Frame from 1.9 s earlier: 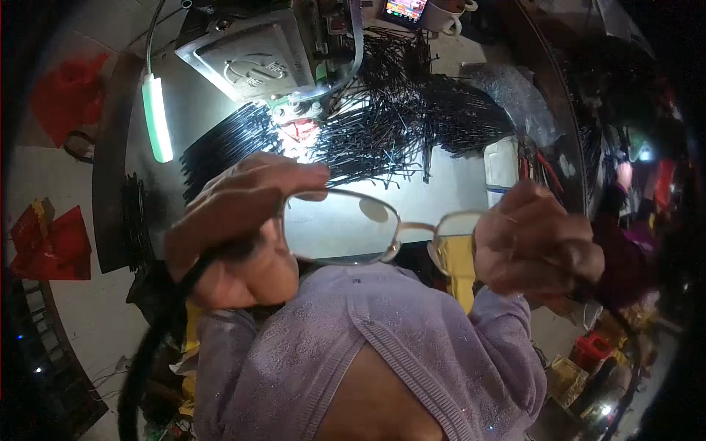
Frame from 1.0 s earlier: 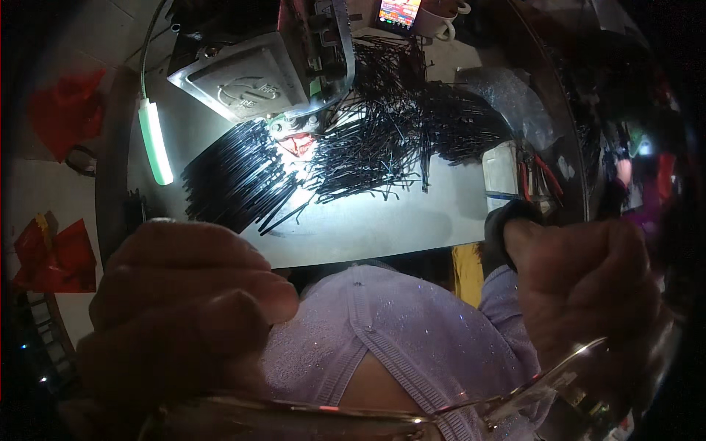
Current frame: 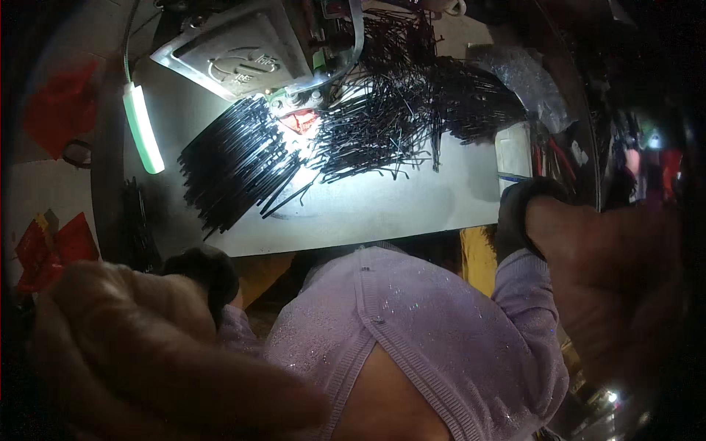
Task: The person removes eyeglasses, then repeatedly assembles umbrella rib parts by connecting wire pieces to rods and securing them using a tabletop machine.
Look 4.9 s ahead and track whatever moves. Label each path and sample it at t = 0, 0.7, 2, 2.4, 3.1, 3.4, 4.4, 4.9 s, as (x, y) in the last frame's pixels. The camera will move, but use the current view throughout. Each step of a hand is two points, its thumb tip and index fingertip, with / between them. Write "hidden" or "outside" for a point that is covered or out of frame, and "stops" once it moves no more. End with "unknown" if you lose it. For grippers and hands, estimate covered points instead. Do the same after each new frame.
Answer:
black umbrella rib rod: (287, 202) (287, 202) (287, 202) (287, 202) (287, 202) (272, 205) (262, 187) (299, 178)
thin black wire piece: hidden hidden hidden hidden hidden hidden (315, 162) (347, 188)
left hand: (248, 321)/(268, 227) (185, 305)/(200, 262) (178, 324)/(168, 245) (207, 333)/(194, 265) (174, 259)/(172, 223) (275, 207)/(269, 202) (271, 202)/(268, 198) (304, 184)/(303, 176)
right hand: (653, 312)/(646, 301) (663, 278)/(655, 271) (634, 400)/(634, 385) (618, 339)/(628, 318) (412, 157)/(406, 130) (347, 165)/(339, 158) (330, 164)/(324, 156) (338, 188)/(339, 184)

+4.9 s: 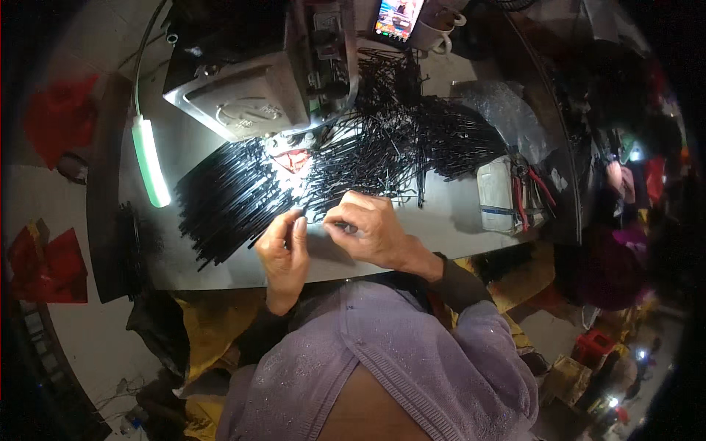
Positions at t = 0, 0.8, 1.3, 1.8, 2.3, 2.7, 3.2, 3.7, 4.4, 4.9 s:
black umbrella rib rod: (298, 216) (278, 196) (279, 195) (283, 202) (283, 208) (284, 210) (284, 213) stops
thin black wire piece: (340, 225) (317, 214) (290, 212) (294, 215) (292, 217) (293, 218) (293, 222) stops
left hand: (300, 219)/(298, 212) (281, 202)/(281, 189) (282, 199)/(282, 188) (283, 207)/(286, 191) (284, 215)/(288, 202) (286, 218)/(292, 203) stops
right hand: (331, 225)/(333, 221) (323, 220)/(319, 210) (300, 215)/(291, 204) (301, 219)/(291, 208) (298, 223)/(291, 214) (297, 223)/(291, 214) stops

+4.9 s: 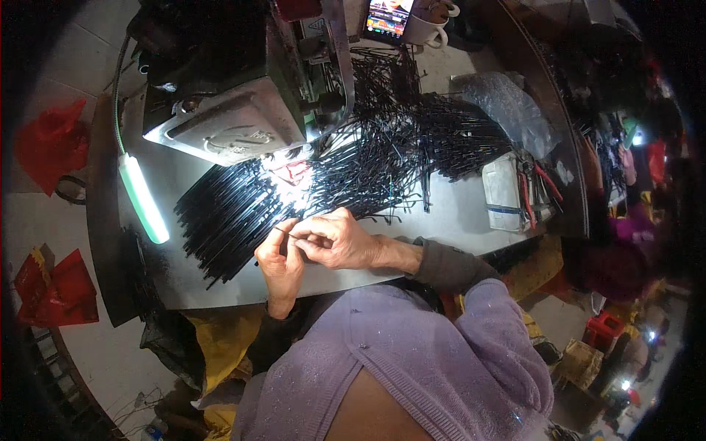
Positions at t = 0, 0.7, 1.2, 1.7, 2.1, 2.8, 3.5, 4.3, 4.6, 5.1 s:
black umbrella rib rod: (288, 234) (288, 233) (287, 232) (285, 206) (282, 177) (263, 173) (273, 190) (275, 169) (276, 158) (277, 154)
thin black wire piece: (298, 239) (298, 238) (299, 238) (297, 208) (297, 186) (300, 182) (303, 179) (299, 165) (301, 158) (299, 157)
left hand: (292, 236)/(295, 220) (296, 236)/(298, 218) (295, 235)/(299, 219) (278, 213)/(278, 200) (277, 186)/(275, 174) (260, 182)/(257, 175) (268, 194)/(263, 191) (267, 181)/(268, 171) (267, 170)/(268, 159) (263, 172)/(265, 156)
right hand: (300, 242)/(296, 235) (301, 243)/(296, 234) (301, 242)/(295, 232) (309, 213)/(301, 203) (304, 198)/(296, 188) (308, 210)/(300, 199) (305, 187)/(300, 181) (305, 181)/(301, 175) (303, 169)/(299, 165) (299, 167)/(298, 167)

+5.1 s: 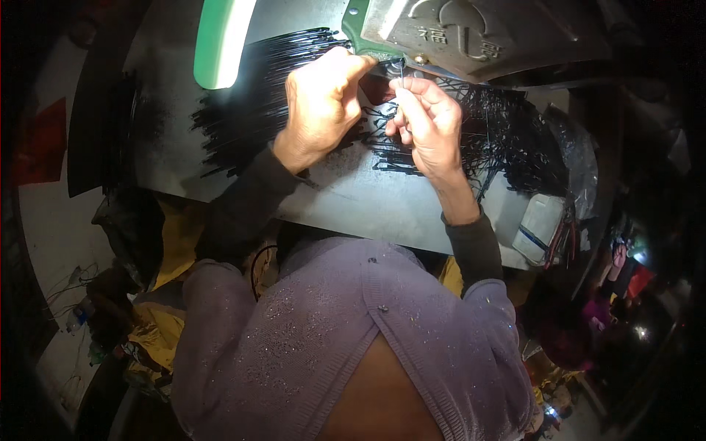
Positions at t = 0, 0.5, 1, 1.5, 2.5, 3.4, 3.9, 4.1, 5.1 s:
black umbrella rib rod: (383, 62) (366, 93) (357, 205) (411, 119) (421, 91) (384, 110) (382, 100) (386, 76) (385, 56)
thin black wire piece: (403, 79) (382, 115) (351, 208) hidden hidden hidden hidden hidden hidden
black umbrella rib rod with attached wire: hidden hidden (314, 36) (379, 69) (396, 62) (363, 91) (379, 95) (382, 71) (380, 51)
left hand: (351, 71)/(368, 56) (360, 77)/(356, 70) (307, 45)/(307, 34) (358, 86)/(373, 69) (374, 75)/(387, 60) (338, 114)/(339, 130) (343, 111)/(345, 119) (311, 79)/(331, 75) (340, 42)/(358, 47)
right hand: (398, 90)/(393, 88) (388, 85)/(369, 92) (377, 206)/(375, 201) (389, 133)/(393, 134) (393, 101)/(392, 94) (405, 94)/(385, 95) (432, 94)/(403, 91) (468, 87)/(441, 75) (462, 73)/(437, 66)

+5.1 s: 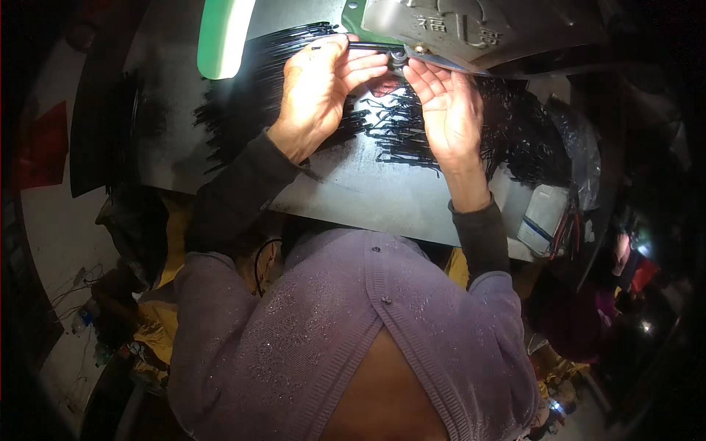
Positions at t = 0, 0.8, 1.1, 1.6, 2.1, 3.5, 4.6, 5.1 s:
black umbrella rib rod: (386, 49) (411, 108) (413, 172) (358, 163) (347, 150) (348, 141) (363, 140) (363, 137)
black umbrella rib rod with attached wire: (382, 44) (413, 105) (416, 172) (362, 165) (343, 149) (343, 140) (370, 142) (369, 139)
thin black wire piece: hidden hidden hidden hidden (440, 175) hidden (399, 147) (399, 145)
left hand: (341, 35)/(359, 40) (351, 62)/(367, 66) (383, 113)/(386, 120) (368, 103)/(375, 107) (389, 84)/(392, 89) (394, 70)/(399, 54) (405, 64)/(396, 46) (403, 62)/(394, 52)
right hand: (463, 65)/(439, 58) (544, 140)/(548, 129) (537, 143)/(540, 139) (485, 112)/(493, 109) (410, 85)/(405, 89) (415, 66)/(404, 78) (400, 85)/(388, 117) (400, 85)/(387, 117)

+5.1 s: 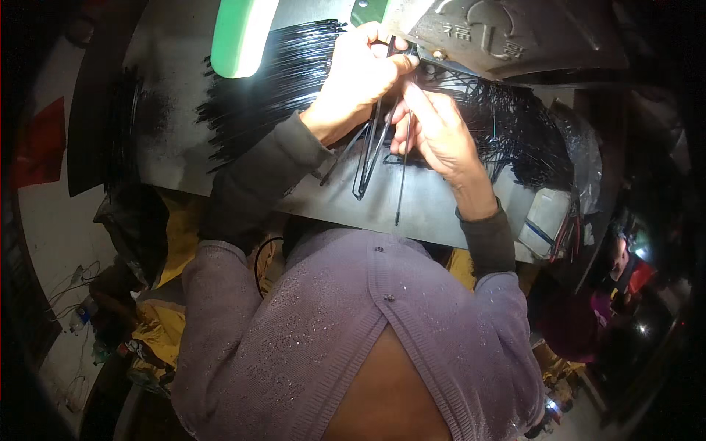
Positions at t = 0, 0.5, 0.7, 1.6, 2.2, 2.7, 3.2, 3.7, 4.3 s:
black umbrella rib rod: (370, 138) (343, 133) (200, 130) hidden hidden hidden hidden hidden hidden
black umbrella rib rod with attached wire: (376, 140) (348, 135) (204, 133) hidden hidden hidden hidden hidden hidden
thin black wire piece: (406, 147) (371, 143) (403, 163) hidden hidden hidden hidden hidden hidden
black umbrella rib rod: hidden hidden hidden (355, 155) (367, 198) (349, 148) (373, 136) (358, 98) (360, 104)
thin black wire piece: hidden hidden hidden (429, 131) (437, 129) (453, 129) (439, 136) (387, 147) (390, 141)
left hand: (412, 63)/(403, 53) (390, 47)/(395, 48) (225, 39)/(215, 33) (342, 161)/(344, 154) (359, 203)/(362, 191) (350, 172)/(357, 164) (372, 145)/(368, 140) (354, 98)/(369, 86) (341, 87)/(358, 75)
right hand: (408, 87)/(395, 118) (388, 96)/(373, 115) (414, 176)/(417, 157) (432, 140)/(431, 126) (435, 138)/(433, 123) (447, 141)/(446, 125) (436, 139)/(437, 130) (389, 160)/(389, 154) (386, 151)/(390, 143)

